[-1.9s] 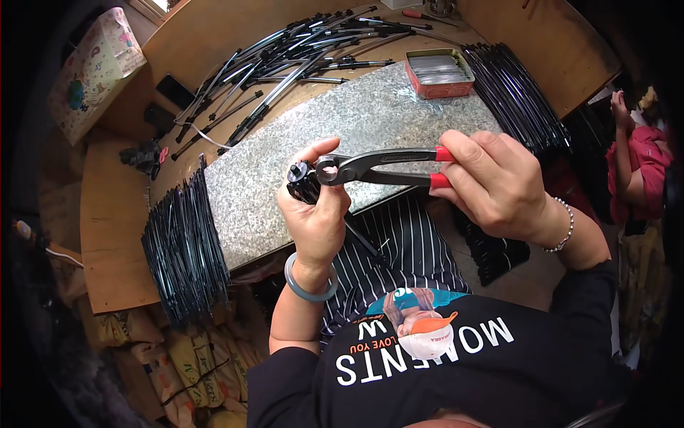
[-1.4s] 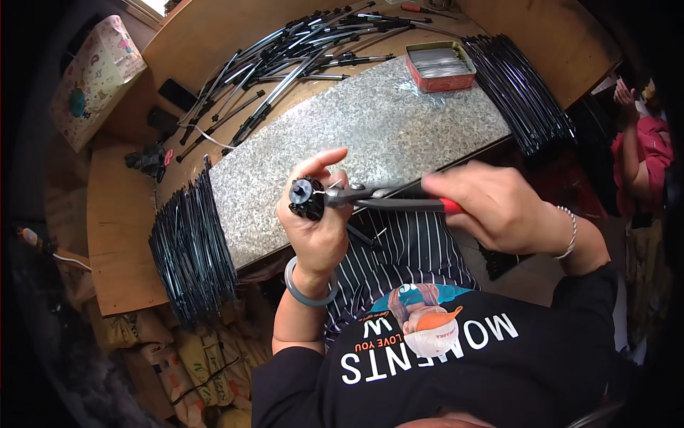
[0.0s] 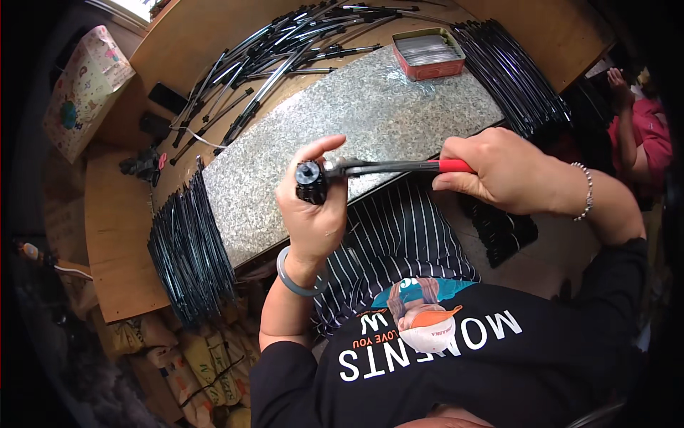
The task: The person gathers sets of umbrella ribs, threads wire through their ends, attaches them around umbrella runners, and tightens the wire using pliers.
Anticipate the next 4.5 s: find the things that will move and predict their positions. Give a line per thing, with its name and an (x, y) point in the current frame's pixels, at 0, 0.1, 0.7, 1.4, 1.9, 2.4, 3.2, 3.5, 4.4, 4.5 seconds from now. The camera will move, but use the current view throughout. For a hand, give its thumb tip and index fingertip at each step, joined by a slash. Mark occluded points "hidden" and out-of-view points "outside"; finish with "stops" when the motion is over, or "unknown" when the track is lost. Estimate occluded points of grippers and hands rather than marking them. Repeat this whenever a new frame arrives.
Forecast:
red-handled pliers: (398, 167) (395, 143) (440, 106) stops
black umbrella frame with shaft and ribs: (318, 198) (306, 197) (397, 63) (323, 97) (327, 92) (314, 94) (314, 114) (310, 109) (305, 116) (306, 118)
left hand: (335, 162)/(330, 137) (322, 160)/(321, 135) (382, 183)/(388, 180) (316, 85)/(292, 52) (320, 67)/(292, 27) (310, 83)/(294, 43) (296, 108)/(274, 78) (294, 102)/(272, 79) (310, 115)/(258, 96) (311, 116)/(260, 96)
right hand: (445, 184)/(455, 167) (442, 173)/(450, 153) (353, 119)/(334, 90) (356, 140)/(350, 84) (337, 94)/(334, 64) (335, 106)/(337, 88) (341, 121)/(345, 110) (340, 119)/(343, 108) (342, 149)/(327, 114) (344, 145)/(329, 115)

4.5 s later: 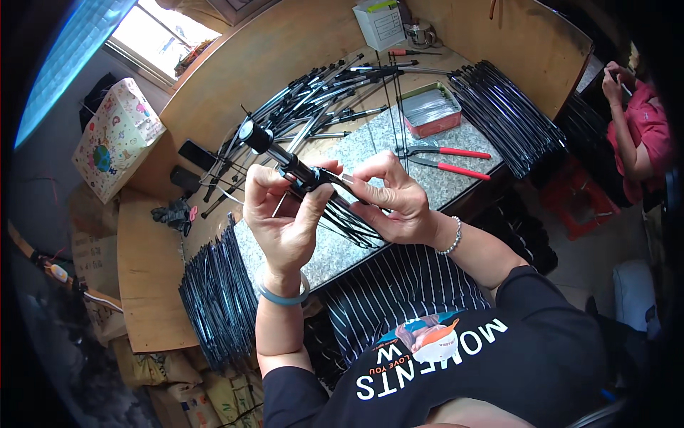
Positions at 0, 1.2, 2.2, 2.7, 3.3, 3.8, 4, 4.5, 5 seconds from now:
black umbrella frame with shaft and ribs: (323, 190) (320, 183) (335, 175) (336, 174) (328, 162) (327, 176) (336, 163) (323, 179) (301, 210)
left hand: (326, 190)/(285, 176) (320, 169)/(288, 166) (325, 178)/(259, 127) (342, 185)/(335, 138) (324, 159)/(310, 120) (294, 167)/(289, 124) (331, 167)/(299, 117) (332, 171)/(302, 132) (309, 199)/(269, 159)
right hand: (356, 208)/(341, 187) (348, 198)/(333, 170) (354, 190)/(325, 163) (362, 191)/(354, 176) (347, 186)/(347, 169) (329, 191)/(333, 178) (338, 187)/(339, 176) (342, 199)/(346, 179) (364, 234)/(369, 216)

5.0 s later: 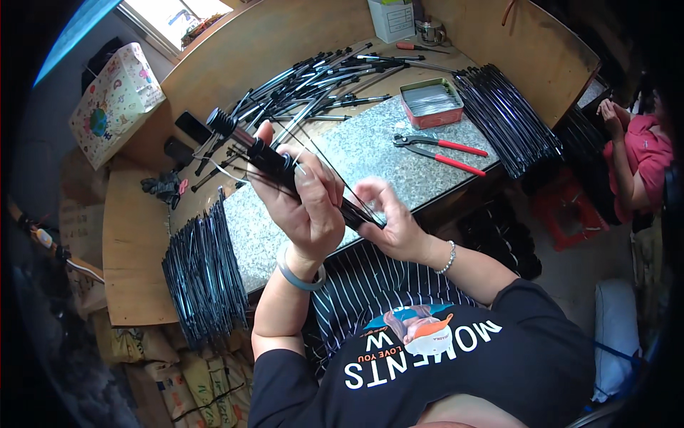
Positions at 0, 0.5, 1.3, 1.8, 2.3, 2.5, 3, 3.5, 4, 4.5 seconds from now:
red-handled pliers: (437, 150) (437, 150) (436, 148) (433, 160) (384, 193) (387, 191) (386, 192) (390, 232) (389, 238) (383, 231)
black umbrella frame with shaft and ribs: (299, 182) (321, 237) (305, 230) (311, 223) (309, 219) (309, 217) (314, 217) (316, 234) stops
left hand: (312, 167)/(275, 124) (347, 211)/(344, 188) (328, 205)/(336, 187) (331, 199)/(337, 182) (327, 192)/(333, 177) (327, 192)/(335, 177) (333, 194)/(339, 179) (334, 207)/(342, 187) stops
right hand: (358, 215)/(364, 198) (347, 252)/(358, 179) (449, 161)/(456, 151) (450, 194)/(452, 178) (426, 205)/(422, 190) (428, 208)/(426, 190) (430, 207)/(430, 191) (423, 263)/(415, 228) (429, 260)/(409, 228) (415, 253)/(385, 222)

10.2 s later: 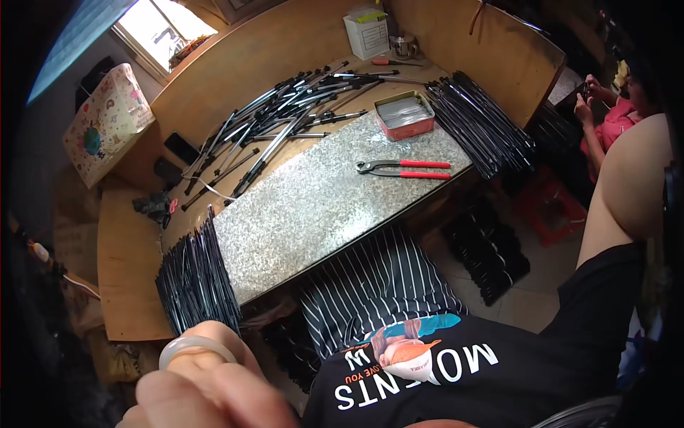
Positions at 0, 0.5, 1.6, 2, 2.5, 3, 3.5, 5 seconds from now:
red-handled pliers: (402, 169) (402, 169) (414, 159) stops
bunch of black umbrella ribs: hidden hidden hidden hidden hidden hidden (159, 241) (330, 214)
right hand: (523, 94)/(522, 86) (513, 135)/(514, 128) (425, 171)/(434, 164) (425, 157)/(428, 139) (219, 319)/(209, 263) (405, 177)/(391, 155) (310, 245)/(296, 210) (393, 194)/(389, 185)

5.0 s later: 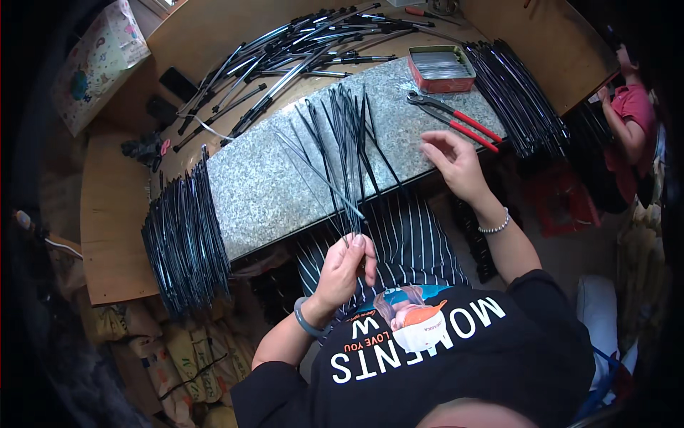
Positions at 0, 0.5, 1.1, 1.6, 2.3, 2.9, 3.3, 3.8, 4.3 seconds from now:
bunch of black umbrella ribs: (347, 160) (360, 150) (305, 156) (180, 149) (238, 139) (347, 122) (382, 148) stops
left hand: (357, 233)/(372, 252) (385, 241)/(391, 261) (293, 106)/(221, 58) (116, 121)/(98, 113) (250, 113)/(192, 87) (326, 62)/(337, 50) (375, 135)/(380, 125) (380, 144)/(386, 126) (385, 157)/(413, 145)
right hand: (423, 149)/(418, 138) (387, 192)/(377, 195) (389, 245)/(362, 241) (376, 229)/(372, 235) (322, 160)/(285, 168) (435, 213)/(422, 209) (435, 214)/(438, 212) (375, 152)/(372, 143) (390, 149)/(381, 134)

